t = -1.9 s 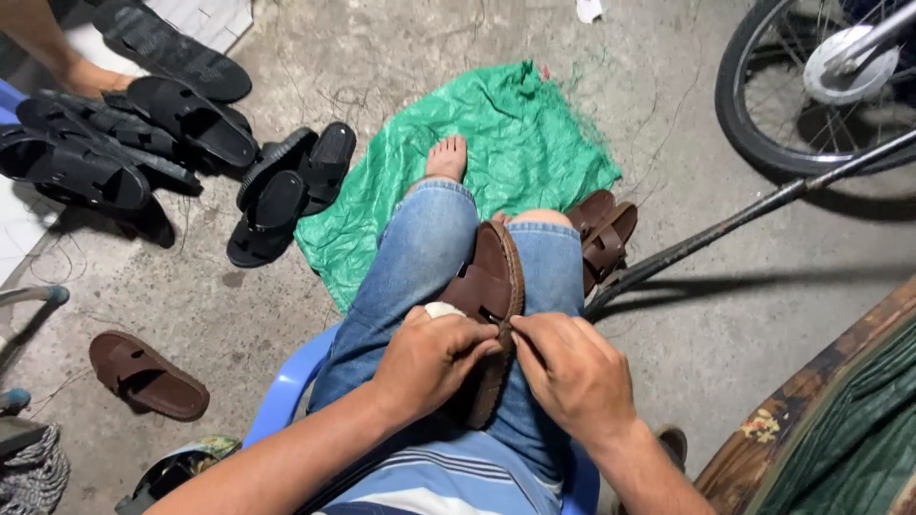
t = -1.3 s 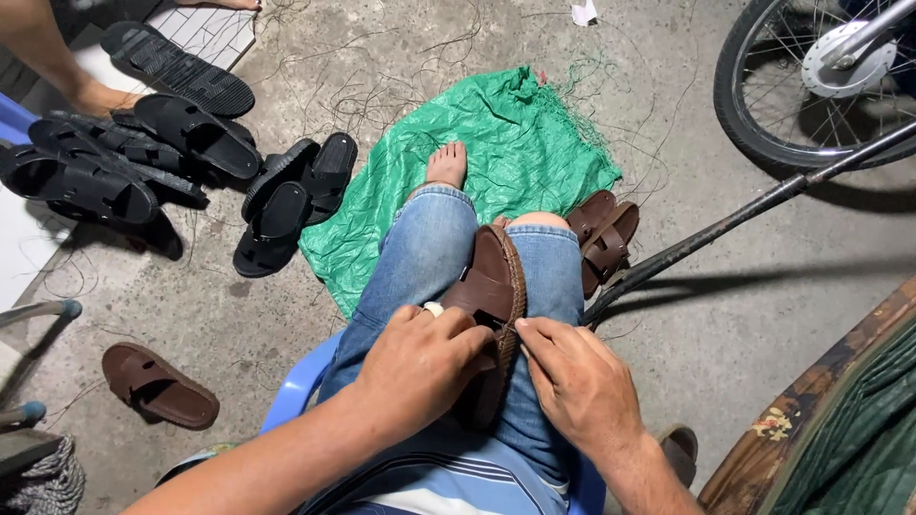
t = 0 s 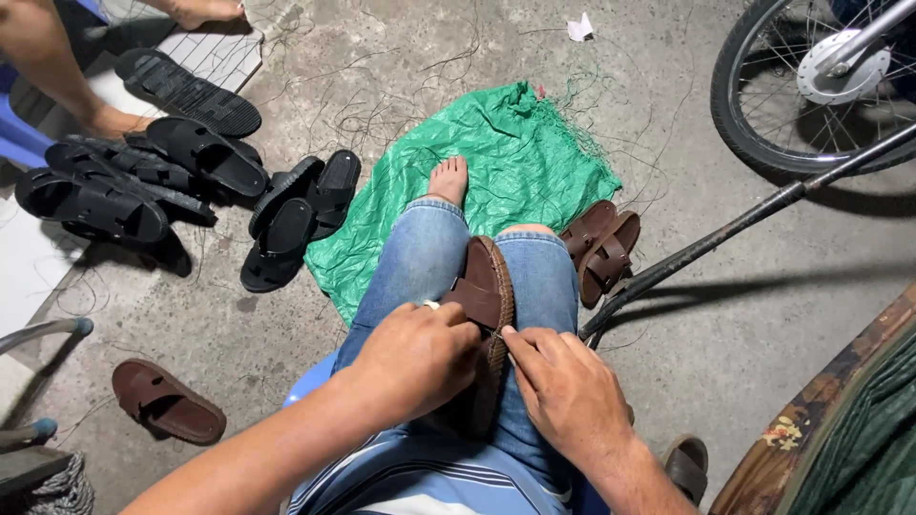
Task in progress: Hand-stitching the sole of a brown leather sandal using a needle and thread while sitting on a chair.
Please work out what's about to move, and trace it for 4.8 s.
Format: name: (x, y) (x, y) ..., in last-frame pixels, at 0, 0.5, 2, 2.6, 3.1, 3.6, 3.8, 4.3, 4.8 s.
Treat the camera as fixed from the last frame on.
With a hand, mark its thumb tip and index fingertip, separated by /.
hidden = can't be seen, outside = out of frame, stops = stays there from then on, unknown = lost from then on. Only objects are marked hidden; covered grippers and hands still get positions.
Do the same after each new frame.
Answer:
brass-capped stitching awl: hidden hidden (530, 340) (549, 347) (546, 356) (558, 356) (543, 349) (510, 333) hidden
white-handled stitching tool: (431, 305) hidden hidden (415, 320) hidden hidden hidden (414, 296) hidden
thin stitching thread: hidden hidden (472, 336) (507, 330) (494, 336) (468, 330) (458, 328) (493, 332) hidden
left hand: (475, 360)/(466, 351) (463, 340)/(468, 317) (460, 340)/(461, 317) (442, 393)/(449, 403) (477, 343)/(485, 339) (424, 342)/(436, 337) (200, 259)/(186, 242) (487, 349)/(465, 331) (495, 346)/(496, 337)
right hand: (516, 362)/(506, 329) (514, 352)/(507, 329) (509, 328)/(510, 324) (522, 339)/(520, 329) (510, 347)/(508, 340) (544, 357)/(534, 326) (567, 353)/(548, 316) (535, 354)/(517, 334) (524, 353)/(516, 326)

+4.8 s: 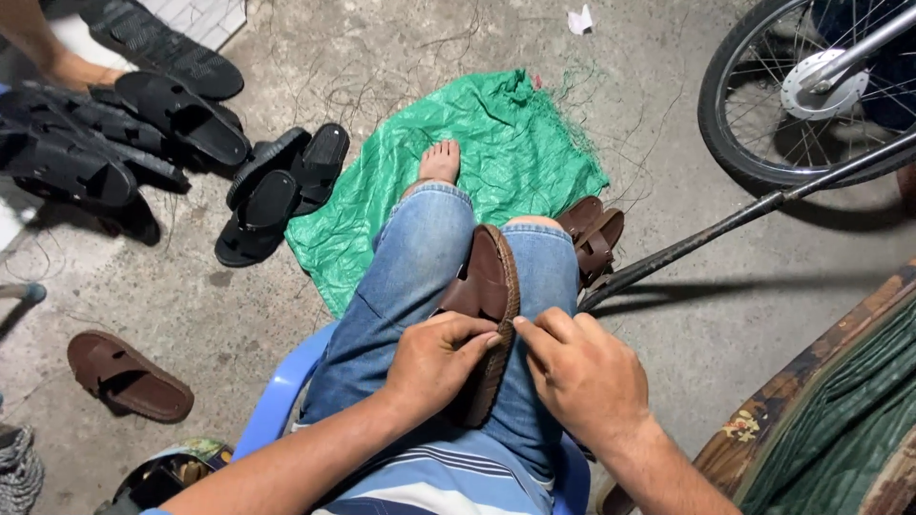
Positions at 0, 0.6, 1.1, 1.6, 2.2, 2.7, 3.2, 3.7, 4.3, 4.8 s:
brass-capped stitching awl: hidden hidden hidden hidden hidden hidden hidden (568, 348) (523, 351) (588, 344)
left hand: (496, 341)/(497, 332) (492, 347)/(491, 332) (499, 349)/(474, 341) (462, 384)/(461, 381) (473, 330)/(464, 304) (491, 342)/(503, 312) (484, 302)/(504, 281) (480, 361)/(495, 303) (474, 344)/(472, 320) (426, 359)/(426, 360)
right hand: (526, 349)/(518, 322) (512, 335)/(509, 324) (524, 347)/(520, 323) (527, 347)/(520, 326) (526, 332)/(520, 330) (523, 340)/(516, 333) (573, 371)/(571, 307) (537, 347)/(539, 355) (498, 340)/(493, 327) (578, 327)/(589, 293)

